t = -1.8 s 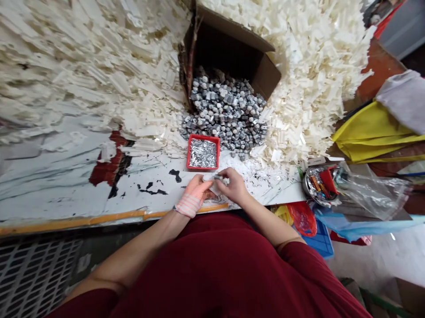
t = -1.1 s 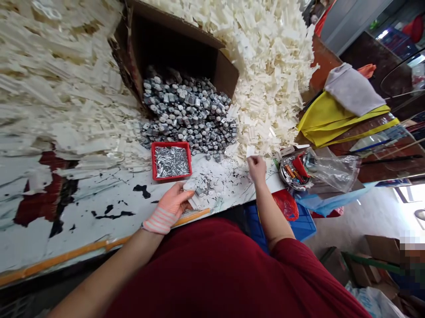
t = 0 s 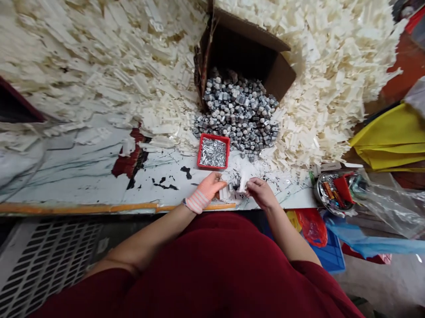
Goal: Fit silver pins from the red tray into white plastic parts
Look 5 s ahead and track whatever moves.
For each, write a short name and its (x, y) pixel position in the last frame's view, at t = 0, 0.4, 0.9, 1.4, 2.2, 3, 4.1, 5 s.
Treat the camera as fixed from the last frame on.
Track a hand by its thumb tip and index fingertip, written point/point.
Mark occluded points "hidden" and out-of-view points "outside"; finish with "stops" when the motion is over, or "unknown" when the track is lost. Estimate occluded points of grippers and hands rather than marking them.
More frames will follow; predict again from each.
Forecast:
bunch of white plastic parts: (224, 192) (219, 193) (225, 186) (221, 179) (218, 183) hidden hidden hidden
single white plastic part: (243, 184) (227, 192) hidden hidden hidden hidden hidden hidden
left hand: (227, 182)/(225, 179) (225, 186)/(222, 182) (230, 193)/(228, 181) (225, 182)/(221, 171) (225, 187)/(219, 185) (166, 149)/(167, 138) (207, 168)/(206, 165) (212, 173)/(207, 172)
right hand: (248, 183)/(249, 185) (230, 193)/(235, 193) (231, 184)/(234, 189) (220, 191)/(231, 191) (217, 192)/(216, 184) (220, 156)/(218, 148) (212, 154)/(216, 154) (211, 163)/(210, 164)

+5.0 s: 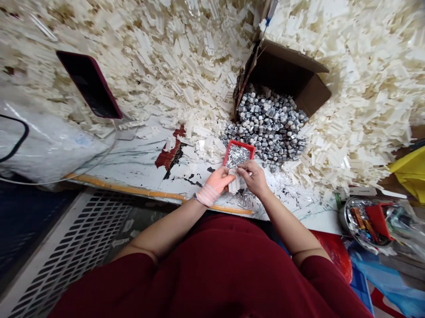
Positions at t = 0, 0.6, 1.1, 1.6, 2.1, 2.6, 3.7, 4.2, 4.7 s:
bunch of white plastic parts: (234, 184) (234, 187) (234, 190) (225, 189) (228, 192) hidden hidden hidden (215, 197)
left hand: (237, 177)/(232, 175) (237, 181)/(232, 177) (238, 182)/(233, 179) (229, 182)/(227, 178) (232, 184)/(230, 181) unknown
right hand: (238, 168)/(236, 169) (238, 175)/(243, 171) (238, 177)/(240, 176) (261, 184)/(260, 185) (260, 175)/(255, 172) (301, 194)/(299, 191) (249, 179)/(247, 178) (314, 209)/(312, 207) (285, 197)/(282, 196)

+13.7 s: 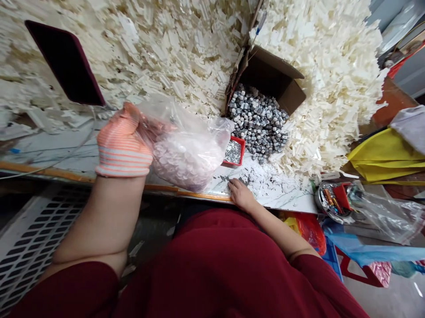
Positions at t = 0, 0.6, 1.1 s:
clear bag of small translucent pieces: (186, 148) (192, 149) (195, 150)
left hand: (126, 101)/(141, 121) (136, 103)/(146, 122) (153, 103)/(157, 119)
right hand: (232, 193)/(226, 184) (237, 190)/(232, 183) (257, 189)/(257, 183)

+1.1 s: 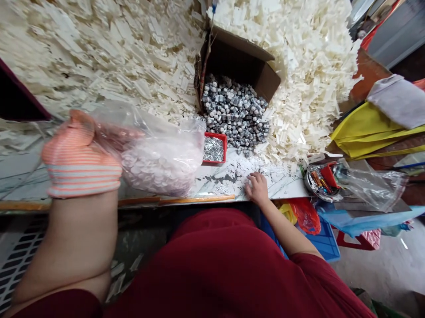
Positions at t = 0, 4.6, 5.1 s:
clear bag of small translucent pieces: (159, 155) (242, 199) (240, 198)
left hand: (83, 107)/(96, 126) (239, 180)/(239, 180) (232, 175)/(235, 177)
right hand: (246, 183)/(245, 177) (241, 165)/(243, 167) (240, 170)/(242, 169)

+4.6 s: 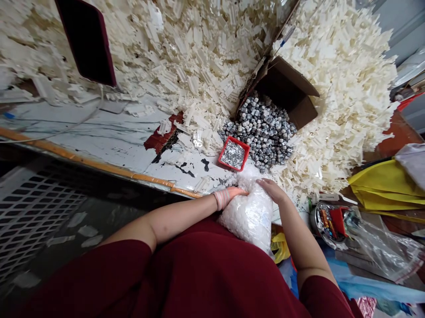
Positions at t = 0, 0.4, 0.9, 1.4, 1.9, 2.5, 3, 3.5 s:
clear bag of small translucent pieces: (248, 214) (247, 212) (248, 213) (247, 213) (246, 214) (246, 211) (252, 209) (259, 210)
left hand: (251, 194)/(250, 193) (246, 187)/(247, 189) (245, 187)/(244, 192) (247, 185)/(247, 191) (248, 186)/(247, 191) (249, 185)/(248, 192) (258, 189)/(261, 185) (261, 209)/(264, 186)
right hand: (258, 180)/(257, 182) (255, 185)/(256, 184) (259, 185)/(261, 186) (263, 185)/(265, 186) (261, 183)/(265, 186) (266, 182)/(267, 183) (278, 189)/(279, 188) (292, 202)/(288, 201)

